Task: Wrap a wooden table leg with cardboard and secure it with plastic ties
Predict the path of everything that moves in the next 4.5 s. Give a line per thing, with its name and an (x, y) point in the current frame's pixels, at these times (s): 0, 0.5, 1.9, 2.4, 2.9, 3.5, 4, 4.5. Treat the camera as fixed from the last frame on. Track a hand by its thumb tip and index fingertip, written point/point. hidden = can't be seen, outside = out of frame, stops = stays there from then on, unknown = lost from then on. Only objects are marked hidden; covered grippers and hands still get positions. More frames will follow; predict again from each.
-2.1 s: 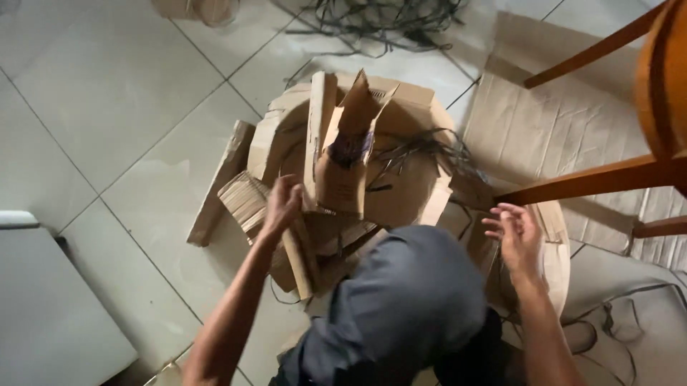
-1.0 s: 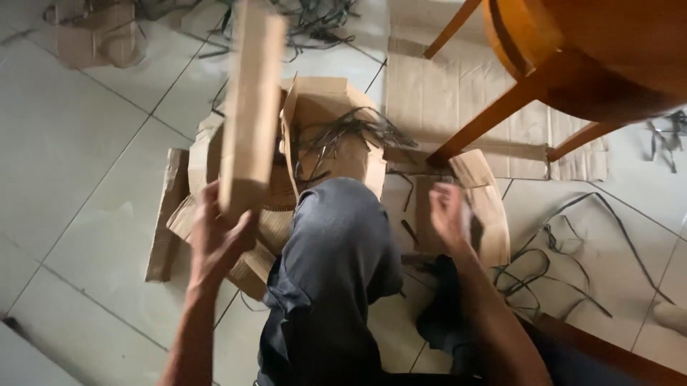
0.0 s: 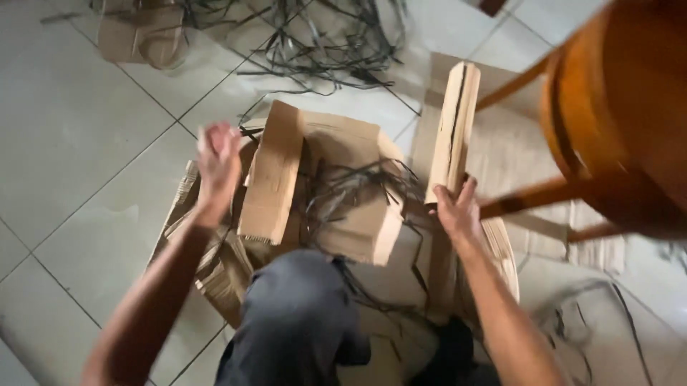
long folded cardboard sleeve: (453, 134) (440, 60) (416, 28) (423, 36) outside (438, 171) (513, 293) (522, 255)
bundle of black plastic ties: (322, 43) (322, 43) outside outside outside outside stops
round wooden table: (623, 123) (623, 123) (623, 123) (623, 123) (623, 123) (623, 123) (623, 123) (582, 114)
left hand: (244, 128)/(234, 126) (262, 95)/(222, 110) (302, 119)/(244, 115) (297, 133)/(244, 125) (298, 123)/(251, 122) (302, 138)/(280, 125) (524, 179)/(515, 135) (512, 181)/(504, 177)
right hand: (429, 185)/(459, 175) (421, 100)/(444, 82) (436, 61)/(436, 43) (422, 85)/(433, 63) (444, 47)/(458, 34) (437, 226)/(453, 221) (587, 256)/(605, 252) (658, 221)/(633, 213)

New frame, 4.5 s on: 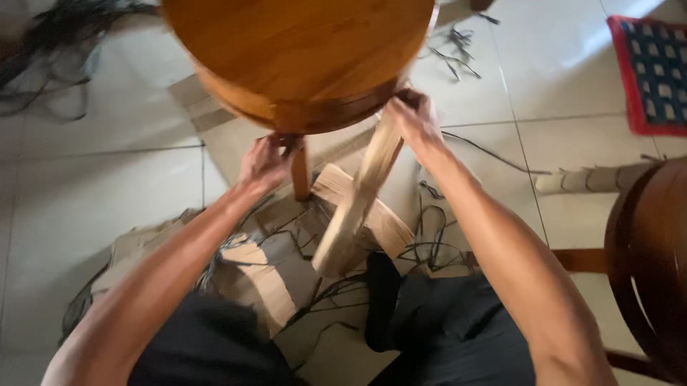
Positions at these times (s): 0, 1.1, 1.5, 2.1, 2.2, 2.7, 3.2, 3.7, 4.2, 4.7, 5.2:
long folded cardboard sleeve: (360, 193) (354, 241) (238, 284) (237, 238) (232, 225) (231, 211) (252, 213) (272, 213) (268, 195) (286, 169) (285, 172)
round wooden table: (301, 48) (297, 60) (271, 68) stops
small curved cardboard piece: (370, 218) (370, 218) (370, 218) (370, 218) (370, 218) (390, 218) (383, 233) stops
left hand: (304, 145)/(298, 144) (309, 157)/(292, 139) (323, 202)/(303, 177) (312, 185)/(294, 138) (308, 182)/(284, 138) (291, 190)/(271, 170) (295, 191)/(289, 166) (298, 178)/(288, 164) (286, 167)/(271, 145) (316, 161)/(289, 128) (322, 160)/(305, 126)
right hand: (410, 91)/(397, 95) (365, 126)/(377, 114) (282, 165)/(298, 149) (296, 207)/(286, 163) (319, 205)/(312, 176) (343, 245)/(351, 232) (289, 210)/(299, 184) (316, 184)/(336, 167) (311, 176)/(335, 161) (314, 164)/(318, 141) (336, 159)/(335, 136)

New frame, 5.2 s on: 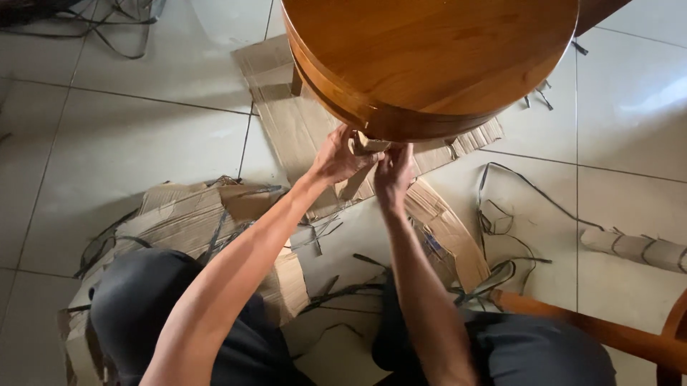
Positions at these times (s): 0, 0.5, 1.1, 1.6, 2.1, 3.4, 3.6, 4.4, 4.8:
long folded cardboard sleeve: (363, 166) (366, 169) (376, 154) (346, 153) stops
black plastic tie: hidden hidden hidden (297, 178) (338, 188) (360, 126) (352, 137) (350, 152) (345, 163)
left hand: (377, 159)/(368, 121) (401, 156)/(385, 124) (401, 163)/(387, 127) (292, 208)/(284, 198) (327, 199)/(323, 197) (320, 124)/(330, 100) (338, 121)/(342, 115) (331, 151)/(329, 152) (331, 169)/(328, 170)
right hand: (385, 160)/(390, 137) (360, 165)/(375, 145) (372, 162)/(371, 149) (363, 210)/(367, 204) (343, 207)/(355, 187) (408, 130)/(406, 126) (393, 128)/(388, 123) (369, 162)/(367, 160) (356, 165)/(353, 163)

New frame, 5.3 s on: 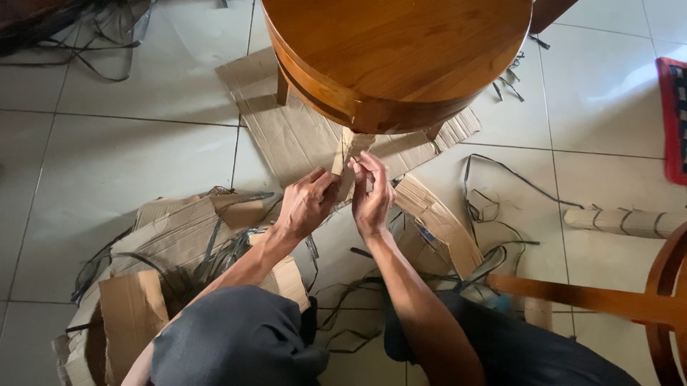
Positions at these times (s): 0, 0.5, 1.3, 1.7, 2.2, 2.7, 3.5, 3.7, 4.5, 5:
left hand: (337, 187)/(338, 184) (345, 189)/(339, 194) (340, 159)/(336, 158) (348, 159)/(344, 161) (352, 171)/(335, 137) (367, 174)/(355, 137) (367, 165)/(359, 148) (365, 166)/(360, 144) (343, 159)/(347, 151) (362, 163)/(352, 178)
right hand: (357, 164)/(359, 154) (351, 166)/(352, 153) (348, 171)/(343, 169) (360, 170)/(358, 164) (355, 174)/(351, 167) (363, 178)/(361, 175) (363, 181)/(362, 178) (369, 175)/(367, 173) (362, 178)/(360, 178) (362, 174)/(363, 175)

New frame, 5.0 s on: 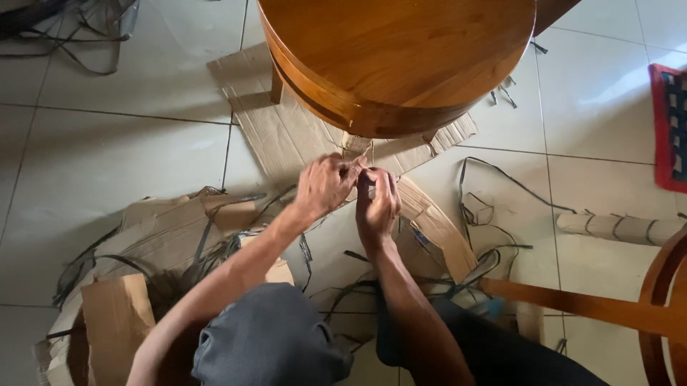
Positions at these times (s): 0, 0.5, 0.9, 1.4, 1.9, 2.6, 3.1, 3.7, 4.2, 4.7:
black plastic tie: (357, 164) (353, 164) (363, 161) (362, 154) (369, 149) (366, 151) (366, 153) (365, 155) (364, 151) (363, 158)
left hand: (362, 163)/(350, 179) (337, 156)/(340, 163) (321, 143)/(331, 158) (314, 130)/(309, 149) (361, 149)/(356, 154) (361, 153)/(356, 159) (358, 160)/(356, 158) (360, 154)/(360, 158) (362, 153)/(358, 155) (361, 156)/(354, 156)
right hand: (361, 175)/(362, 176) (366, 170)/(368, 166) (397, 167)/(387, 168) (411, 141)/(405, 147) (411, 137)/(402, 145) (376, 157)/(375, 157) (380, 158)/(374, 158) (370, 168)/(362, 170) (374, 158)/(375, 151) (369, 163)/(367, 162)

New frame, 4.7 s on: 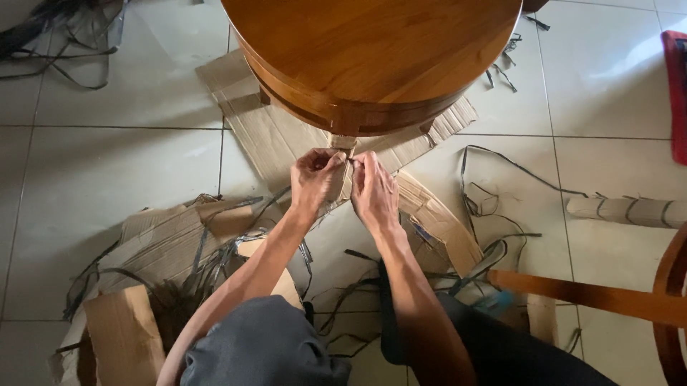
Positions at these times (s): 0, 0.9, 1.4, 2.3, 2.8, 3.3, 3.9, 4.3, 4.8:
black plastic tie: (350, 159) (348, 154) (343, 154) (351, 153) (351, 152) (352, 154) (352, 160) (341, 168) (345, 173)
left hand: (348, 157)/(341, 157) (348, 160)/(346, 159) (340, 156)/(344, 166) (348, 163)/(345, 159) (350, 161)/(343, 162) (341, 155)/(344, 159) (341, 156)/(340, 160) (340, 157)/(339, 159) (347, 178)/(347, 182)
right hand: (356, 164)/(354, 163) (351, 157)/(351, 156) (345, 166)/(347, 153) (356, 157)/(351, 152) (354, 153)/(352, 151) (370, 151)/(366, 157) (363, 167)/(359, 167) (342, 186)/(338, 190) (351, 157)/(349, 159)

